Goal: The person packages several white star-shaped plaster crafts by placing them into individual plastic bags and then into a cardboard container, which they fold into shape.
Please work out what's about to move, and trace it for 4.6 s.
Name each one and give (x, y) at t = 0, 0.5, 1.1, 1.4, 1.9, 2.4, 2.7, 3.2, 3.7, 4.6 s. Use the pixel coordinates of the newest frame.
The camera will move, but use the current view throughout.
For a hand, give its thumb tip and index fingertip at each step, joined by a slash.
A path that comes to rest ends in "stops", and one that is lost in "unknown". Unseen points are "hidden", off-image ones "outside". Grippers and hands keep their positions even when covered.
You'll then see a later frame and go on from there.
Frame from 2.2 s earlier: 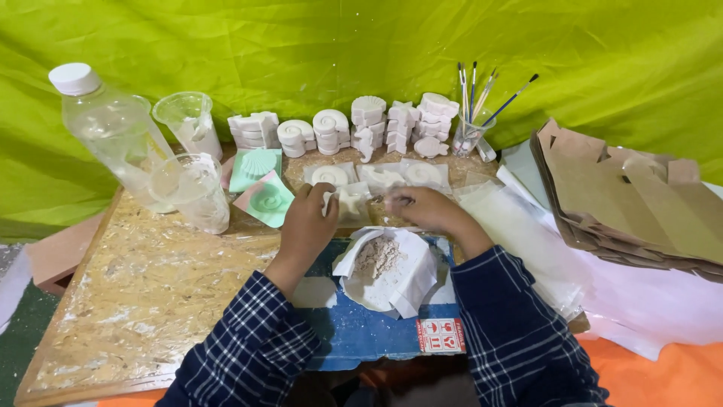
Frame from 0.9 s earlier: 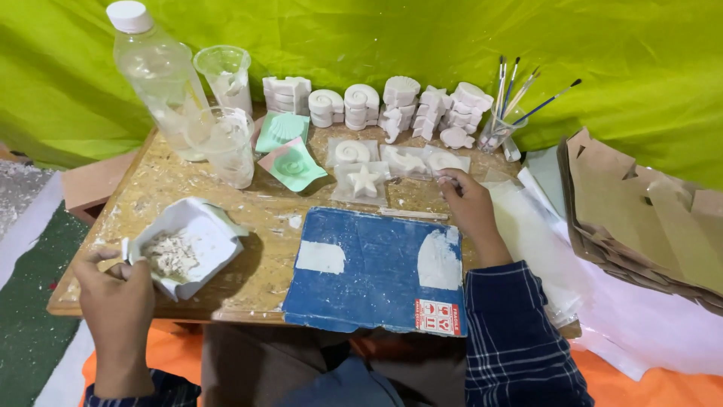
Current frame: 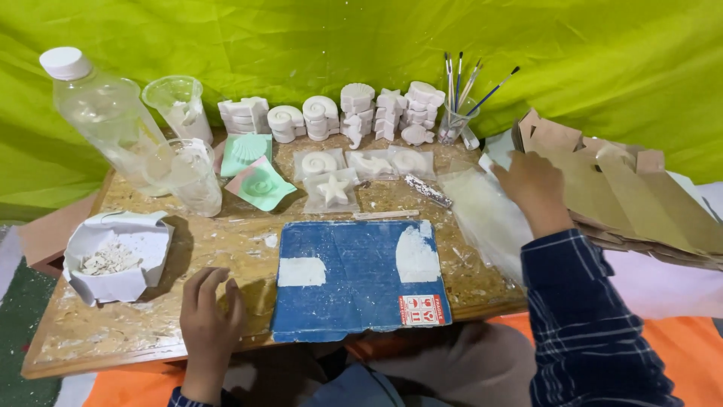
brown foldable cardboard box: (627, 192) (629, 192) (591, 181) (483, 286) (446, 286) (384, 245) (381, 236) (376, 242) (351, 237) (339, 229)
left hand: (229, 281)/(226, 271) (234, 283)/(232, 272) (265, 286)/(266, 276) (360, 274)/(368, 264) (345, 285)/(359, 274) (270, 253)/(268, 232) (255, 257)/(241, 233) (321, 347)/(313, 299) (269, 308)/(267, 300) (409, 301)/(414, 294)
right hand: (492, 165)/(509, 160) (563, 184)/(566, 199) (648, 248)/(650, 224) (411, 337)/(404, 315) (557, 292)/(586, 268) (517, 268)/(506, 253) (497, 255)/(495, 233) (435, 328)/(437, 290) (442, 304)/(437, 299) (445, 271)/(453, 261)

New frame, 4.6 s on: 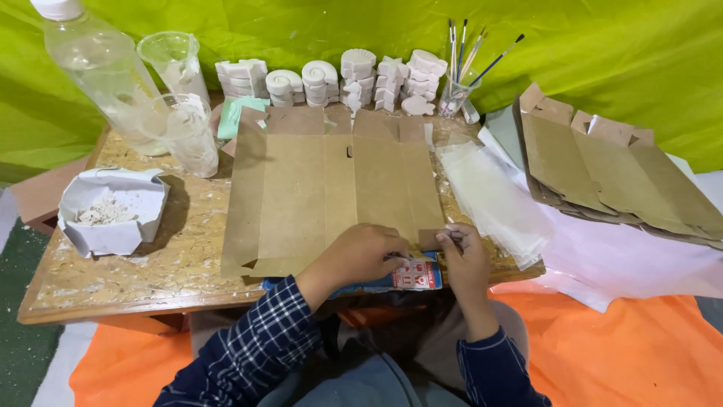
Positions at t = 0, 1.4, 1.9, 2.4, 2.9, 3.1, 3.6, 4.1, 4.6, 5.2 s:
brown foldable cardboard box: (337, 190) (323, 193) (327, 184) (328, 180) (330, 176) (332, 177) (332, 178) (333, 178) (333, 180) (335, 184)
left hand: (403, 260)/(408, 254) (402, 232)/(404, 228) (396, 244)/(397, 241) (390, 241)/(397, 238) (396, 240)/(404, 242) (395, 241)/(402, 243) (392, 241)/(403, 233) (393, 243)/(404, 234) (405, 257)/(404, 245) (402, 256)/(404, 253)
right hand: (440, 235)/(448, 226) (421, 249)/(418, 260) (408, 259)/(409, 254) (411, 257)/(411, 255) (410, 257)/(412, 252) (410, 256)/(412, 250) (408, 254)/(410, 247) (412, 251)/(410, 251) (414, 254)/(416, 244) (417, 255)/(415, 259)

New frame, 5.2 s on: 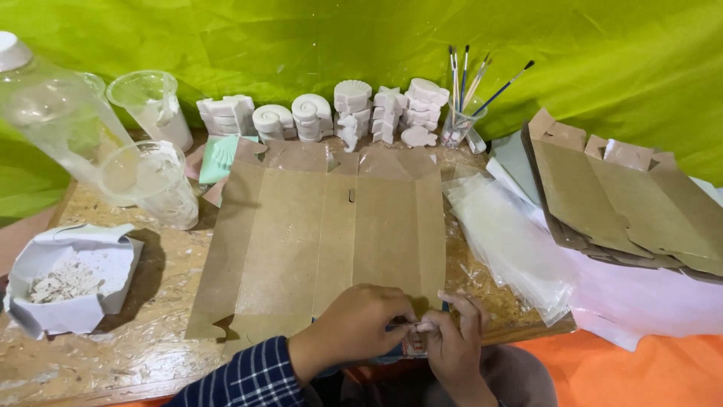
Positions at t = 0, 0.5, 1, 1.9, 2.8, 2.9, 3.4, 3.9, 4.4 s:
brown foldable cardboard box: (328, 240) (341, 249) (374, 311) (432, 207) (400, 233) (402, 230) (400, 209) (397, 205) (396, 204)
left hand: (409, 328)/(411, 322) (418, 347)/(419, 352) outside (292, 336)/(326, 311) (346, 308)/(344, 307) (354, 293)/(355, 275) (347, 285)/(350, 279) stops
right hand: (426, 319)/(424, 321) (479, 318)/(483, 290) (524, 242)/(473, 229) (498, 275)/(505, 264) (371, 342)/(374, 328) (381, 317)/(375, 311) (374, 294)/(368, 293) (368, 293)/(364, 293) (368, 292)/(365, 289)

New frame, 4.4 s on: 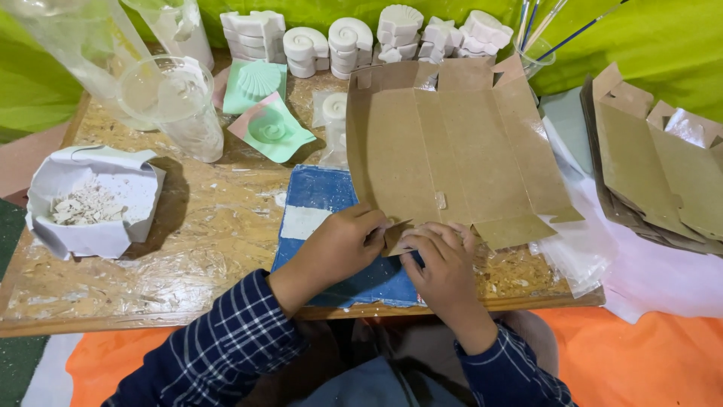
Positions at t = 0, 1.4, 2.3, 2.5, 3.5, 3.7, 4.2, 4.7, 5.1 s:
left hand: (382, 232)/(386, 230) (379, 235)/(379, 229) (383, 237)/(388, 234) (379, 239)/(386, 243) (399, 264)/(387, 247) (397, 261)/(384, 245) (399, 260)/(391, 241) (376, 242)/(379, 239) (379, 244)/(380, 245)
right hand: (403, 245)/(402, 242) (413, 238)/(403, 238) (405, 243)/(402, 238) (411, 247)/(405, 247) (409, 249)/(408, 247) (406, 253)/(406, 239) (403, 250)/(402, 242) (384, 263)/(390, 246) (383, 261)/(394, 249)

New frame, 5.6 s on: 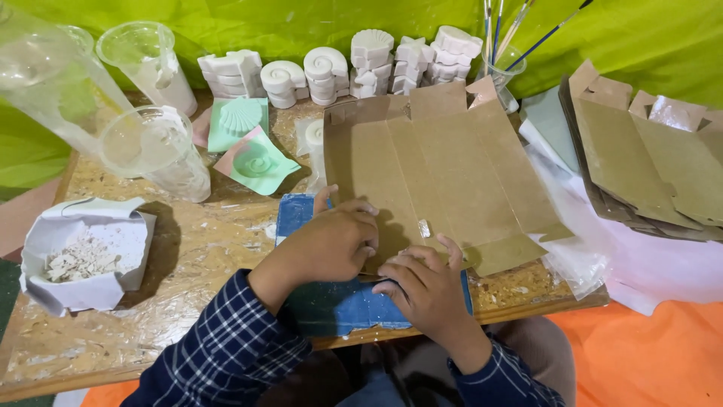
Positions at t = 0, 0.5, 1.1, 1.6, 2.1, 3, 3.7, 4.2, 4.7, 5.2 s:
brown foldable cardboard box: (432, 181) (431, 182) (432, 185) (421, 183) (399, 183) (372, 178) stops
left hand: (365, 248)/(363, 263) (363, 247)/(358, 263) (391, 238)/(390, 231) (373, 250)/(390, 245) (395, 294)/(396, 275) (436, 256)/(433, 256) (436, 262)/(438, 257) (429, 264)/(426, 259) (423, 256)/(427, 253) (386, 281)/(375, 253)
right hand: (372, 284)/(383, 274) (374, 278)/(381, 275) (378, 274)/(385, 266) (490, 288)/(509, 257) (488, 262)/(493, 262) (485, 264)/(485, 263) (459, 258)/(459, 262) (463, 257)/(456, 259) (452, 253)/(444, 256) (440, 252)/(445, 246)

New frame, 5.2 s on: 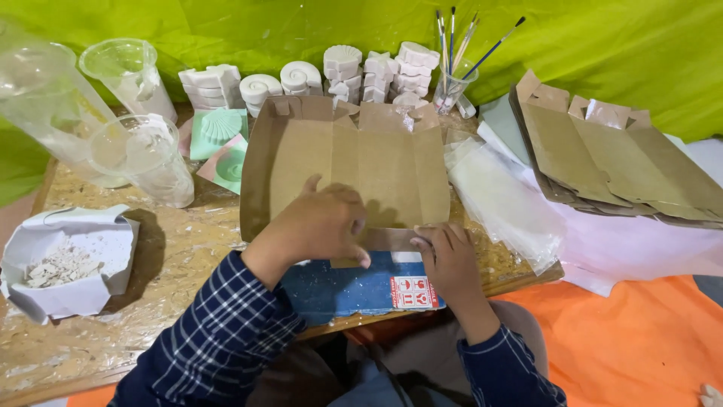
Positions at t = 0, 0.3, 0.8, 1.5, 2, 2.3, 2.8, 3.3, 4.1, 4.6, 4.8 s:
brown foldable cardboard box: (345, 175) (347, 173) (348, 172) (353, 169) (362, 160) (361, 161) (365, 159) (451, 130) (429, 212) (439, 164) (431, 164)
left hand: (365, 264)/(354, 240) (349, 237)/(348, 232) (366, 232)/(364, 239) (382, 236)/(379, 249) (385, 243)/(389, 243) (382, 250)/(385, 243) (382, 244)/(386, 256) (371, 223)/(379, 238) (314, 185)/(341, 177) (380, 262)/(384, 235) (367, 257)/(367, 242)
right hand: (413, 238)/(417, 233) (411, 239)/(421, 235) (417, 242)/(402, 230) (424, 241)/(408, 241) (419, 242)/(409, 240) (418, 243)/(403, 239) (421, 245)/(410, 236) (569, 187)/(616, 161) (484, 248)/(479, 248) (452, 234)/(461, 208) (448, 230)/(470, 199)

